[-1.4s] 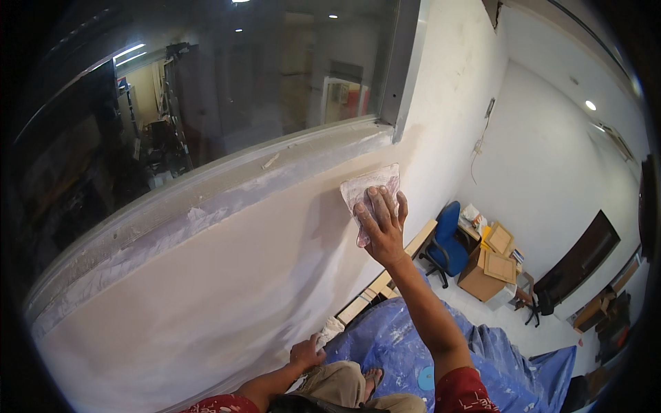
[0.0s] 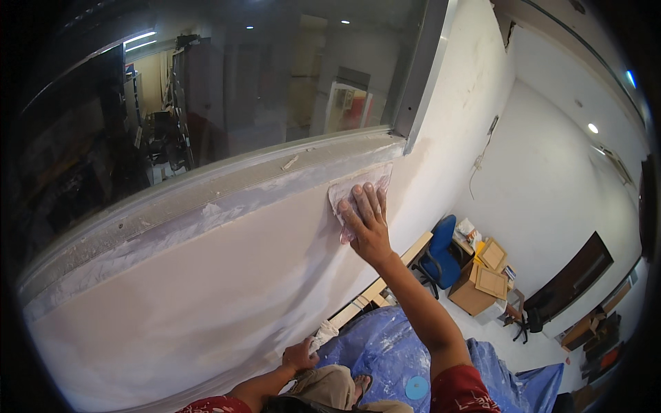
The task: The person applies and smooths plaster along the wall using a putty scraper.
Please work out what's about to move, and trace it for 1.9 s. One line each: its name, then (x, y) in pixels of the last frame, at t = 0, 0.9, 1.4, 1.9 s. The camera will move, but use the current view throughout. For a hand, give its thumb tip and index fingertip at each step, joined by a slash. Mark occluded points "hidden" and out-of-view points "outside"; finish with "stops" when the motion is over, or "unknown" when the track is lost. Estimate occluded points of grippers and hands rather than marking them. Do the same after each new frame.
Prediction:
dusty white sandpaper sheet: (358, 198) (362, 213) (380, 222) (386, 184)
right hand: (340, 227)/(337, 204) (347, 241)/(342, 218) (387, 240)/(374, 222) (396, 197)/(384, 182)

